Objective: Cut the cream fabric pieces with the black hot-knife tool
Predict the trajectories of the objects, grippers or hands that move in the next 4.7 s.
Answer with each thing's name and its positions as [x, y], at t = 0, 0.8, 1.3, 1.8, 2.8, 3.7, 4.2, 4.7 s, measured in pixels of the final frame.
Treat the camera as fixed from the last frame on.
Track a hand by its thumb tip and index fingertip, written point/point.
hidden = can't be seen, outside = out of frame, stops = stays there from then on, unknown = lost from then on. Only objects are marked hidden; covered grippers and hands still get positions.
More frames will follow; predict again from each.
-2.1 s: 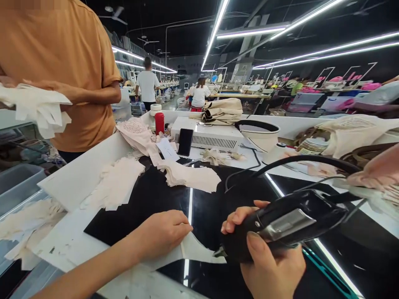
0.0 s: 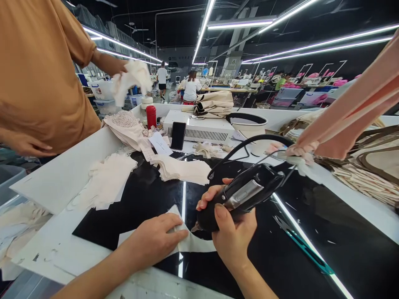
black hot-knife tool: [242, 194] [238, 195] [269, 213] [253, 208] [249, 206] [249, 198] [274, 182] [302, 164]
cream fabric piece: [176, 237] [176, 236] [159, 234] [157, 236] [158, 236] [159, 234] [155, 219] [183, 188]
left hand: [176, 232]/[185, 234] [176, 233]/[186, 233] [191, 244]/[197, 246] [186, 248]/[197, 250] [183, 249]/[199, 250] [190, 236]/[195, 238] [194, 223]/[190, 225] [174, 170]/[179, 162]
right hand: [213, 198]/[223, 186] [213, 198]/[222, 186] [236, 213]/[246, 197] [230, 212]/[239, 195] [227, 208]/[236, 194] [236, 208]/[242, 191] unknown

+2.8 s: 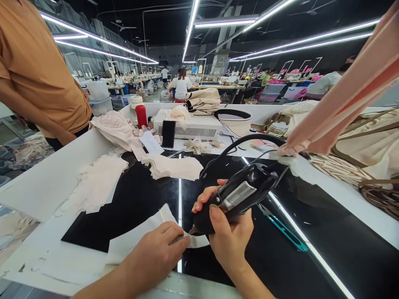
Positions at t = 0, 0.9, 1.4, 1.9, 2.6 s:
black hot-knife tool: [237, 197] [238, 189] [259, 173] [282, 154] [282, 154]
cream fabric piece: [152, 233] [152, 231] [149, 217] [174, 184] [178, 168]
left hand: [176, 243]/[190, 242] [182, 230]/[187, 231] [187, 217]/[184, 220] [164, 168]/[169, 160] [155, 163]/[158, 158]
right hand: [210, 199]/[218, 185] [219, 199]/[226, 183] unknown

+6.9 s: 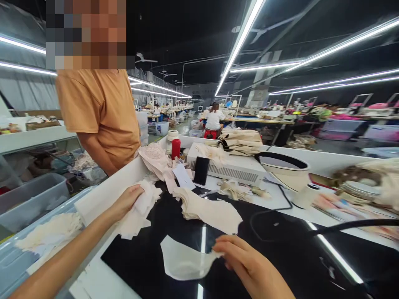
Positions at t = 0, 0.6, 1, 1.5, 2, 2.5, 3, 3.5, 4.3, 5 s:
cream fabric piece: [186, 261] [222, 286] [212, 245] [211, 237] [219, 254] outside outside outside outside outside
cream fabric piece: [143, 199] [171, 263] [175, 255] [174, 249] [170, 257] [164, 258] [163, 257] [185, 297] outside outside
left hand: [151, 189]/[148, 195] [183, 241]/[180, 249] [184, 235]/[185, 241] [180, 234]/[181, 238] [180, 234]/[180, 240] [175, 237]/[174, 242] [173, 236]/[173, 244] [200, 256]/[198, 270] [207, 280]/outside [203, 277]/[183, 297]
right hand: [227, 254]/[215, 258] [250, 286]/[249, 296] [220, 212]/[217, 208] [214, 217]/[211, 212] [225, 231]/[221, 230] [243, 276]/[229, 270] [202, 255]/[204, 267] [209, 277]/[210, 276] [209, 268]/[214, 260] [206, 272]/[209, 266]

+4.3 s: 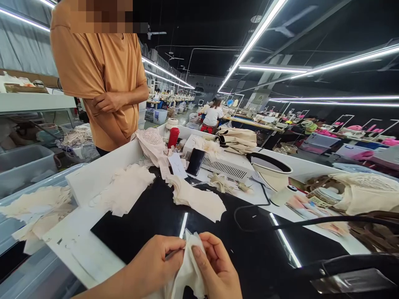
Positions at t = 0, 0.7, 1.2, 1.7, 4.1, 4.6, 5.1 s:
cream fabric piece: [193, 267] [189, 272] [188, 279] [185, 279] [167, 228] [164, 229] [163, 232]
cream fabric piece: [182, 272] [176, 276] [172, 284] [169, 284] [163, 228] [161, 229] [160, 232]
left hand: [191, 253]/[190, 273] [188, 250]/[167, 265] [186, 264]/[161, 271] [182, 255]/[156, 263] [166, 208]/[162, 208] stops
right hand: [194, 243]/[198, 238] [191, 247]/[193, 242] [193, 252]/[193, 243] [197, 269]/[186, 228] unknown

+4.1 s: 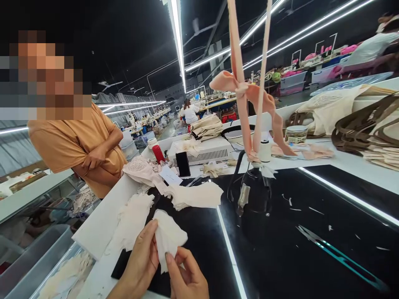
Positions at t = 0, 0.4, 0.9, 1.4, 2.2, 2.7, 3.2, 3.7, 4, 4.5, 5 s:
cream fabric piece: [170, 238] [166, 240] [166, 242] [167, 247] [167, 211] [167, 201] [172, 206] [179, 236] [189, 251] stops
cream fabric piece: [166, 239] [164, 241] [163, 244] [165, 249] [166, 216] [166, 205] [172, 210] [177, 241] [188, 256] stops
left hand: [160, 219]/[161, 223] [159, 220]/[160, 224] [157, 221]/[161, 221] [156, 220]/[162, 229] [143, 183]/[154, 200] [149, 182]/[155, 201] [154, 181]/[158, 201] [159, 200]/[164, 216] [178, 210]/[176, 225] [178, 211]/[175, 226] [178, 209]/[177, 223]

